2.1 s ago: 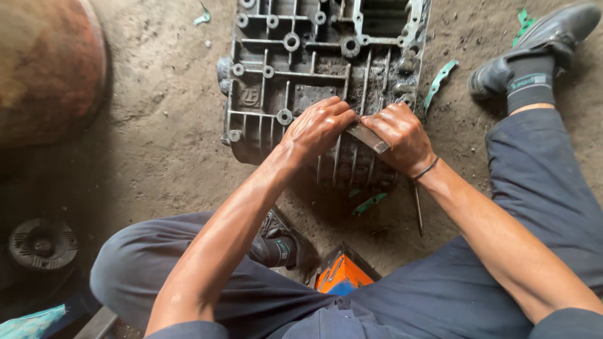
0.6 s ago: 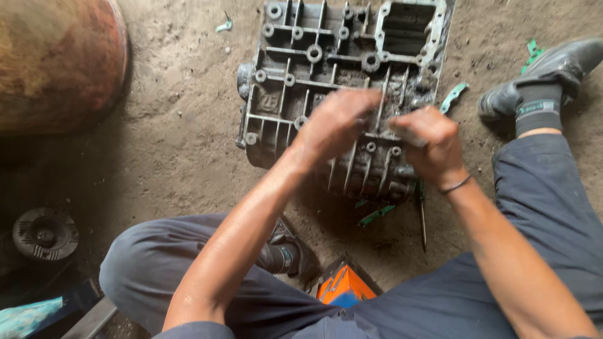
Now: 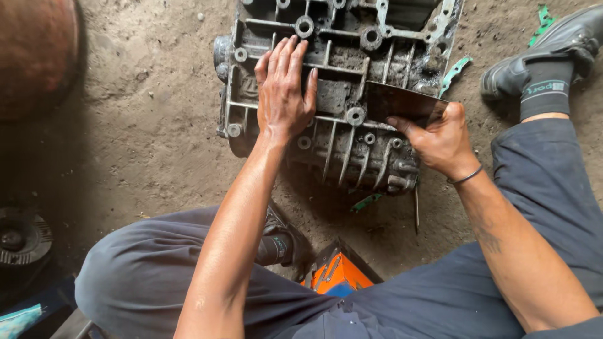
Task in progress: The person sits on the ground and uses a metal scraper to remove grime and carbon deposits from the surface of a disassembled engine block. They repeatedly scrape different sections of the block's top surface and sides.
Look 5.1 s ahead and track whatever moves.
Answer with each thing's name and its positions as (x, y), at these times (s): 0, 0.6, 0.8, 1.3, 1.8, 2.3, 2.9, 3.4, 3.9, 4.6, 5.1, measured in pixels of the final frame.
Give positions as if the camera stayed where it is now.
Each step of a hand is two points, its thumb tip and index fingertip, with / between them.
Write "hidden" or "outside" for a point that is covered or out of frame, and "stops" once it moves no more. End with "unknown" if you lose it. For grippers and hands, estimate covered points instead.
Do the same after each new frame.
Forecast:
flat metal scraper: (403, 105) (392, 126) (388, 132) (364, 159) (402, 120) (375, 154) (415, 120) (420, 110) (440, 129) (436, 138) (443, 112)
left hand: (312, 70)/(299, 38) (315, 76)/(300, 44) (315, 77)/(301, 44) (317, 77)/(304, 45) (318, 79)/(305, 46) (318, 80)/(304, 48) (318, 79)/(305, 47) (317, 80)/(305, 47) (320, 88)/(310, 57) (320, 93)/(311, 63) (319, 94)/(310, 63)
right hand: (393, 124)/(393, 113) (394, 132)/(386, 126) (392, 125)/(381, 126) (379, 152)/(376, 141) (394, 135)/(395, 126) (378, 143)/(383, 137) (401, 135)/(402, 124) (413, 123)/(414, 121) (430, 140)/(439, 131) (432, 147)/(446, 139) (433, 120)/(440, 107)

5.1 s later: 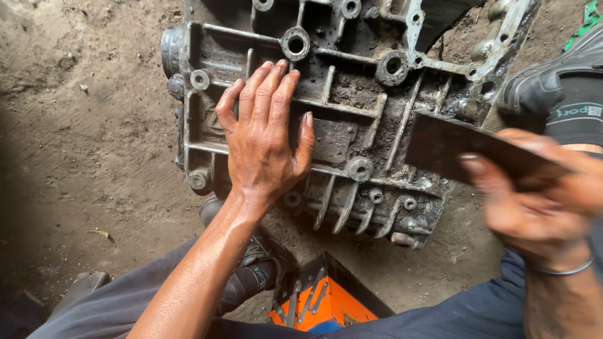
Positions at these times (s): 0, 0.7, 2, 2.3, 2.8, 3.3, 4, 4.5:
flat metal scraper: (481, 154) (424, 173) (410, 169) (408, 190) (418, 172) (448, 156) (435, 164) (428, 163)
left hand: (305, 116)/(289, 70) (303, 113)/(287, 69) (301, 112)/(285, 68) (300, 110)/(285, 66) (300, 110)/(285, 66) (300, 109)/(285, 64) (299, 106)/(283, 60) (300, 104)/(284, 58)
right hand: (465, 164)/(478, 146) (431, 175)/(427, 167) (406, 177)/(403, 166) (401, 180)/(398, 173) (408, 176)/(406, 170) (417, 170)/(407, 165) (421, 172)/(409, 169) (416, 166)/(404, 164)

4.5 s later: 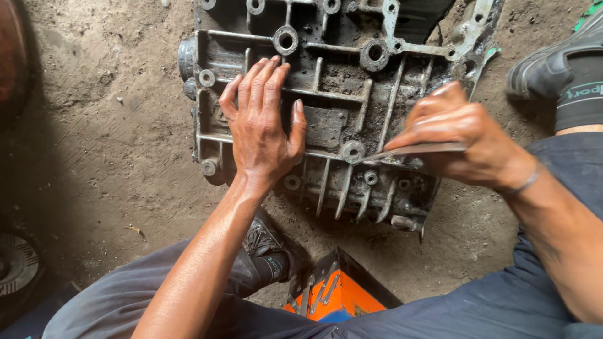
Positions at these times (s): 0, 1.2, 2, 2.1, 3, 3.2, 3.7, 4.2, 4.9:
flat metal scraper: (415, 152) (416, 149) (417, 122) (416, 119) (393, 108) (425, 98) (404, 111) (371, 97) (397, 111)
left hand: (297, 104)/(282, 64) (293, 92)/(277, 52) (296, 88)/(276, 47) (296, 88)/(276, 46) (285, 94)/(261, 46) (288, 93)/(266, 47) (288, 93)/(267, 47) (286, 91)/(264, 47) (291, 90)/(274, 48)
right hand: (405, 156)/(392, 153) (397, 156)/(407, 154) (392, 138)/(424, 163) (392, 139)/(430, 156) (380, 135)/(395, 130) (400, 121)/(434, 137) (384, 131)/(419, 149) (371, 123)/(377, 128) (388, 130)/(422, 134)

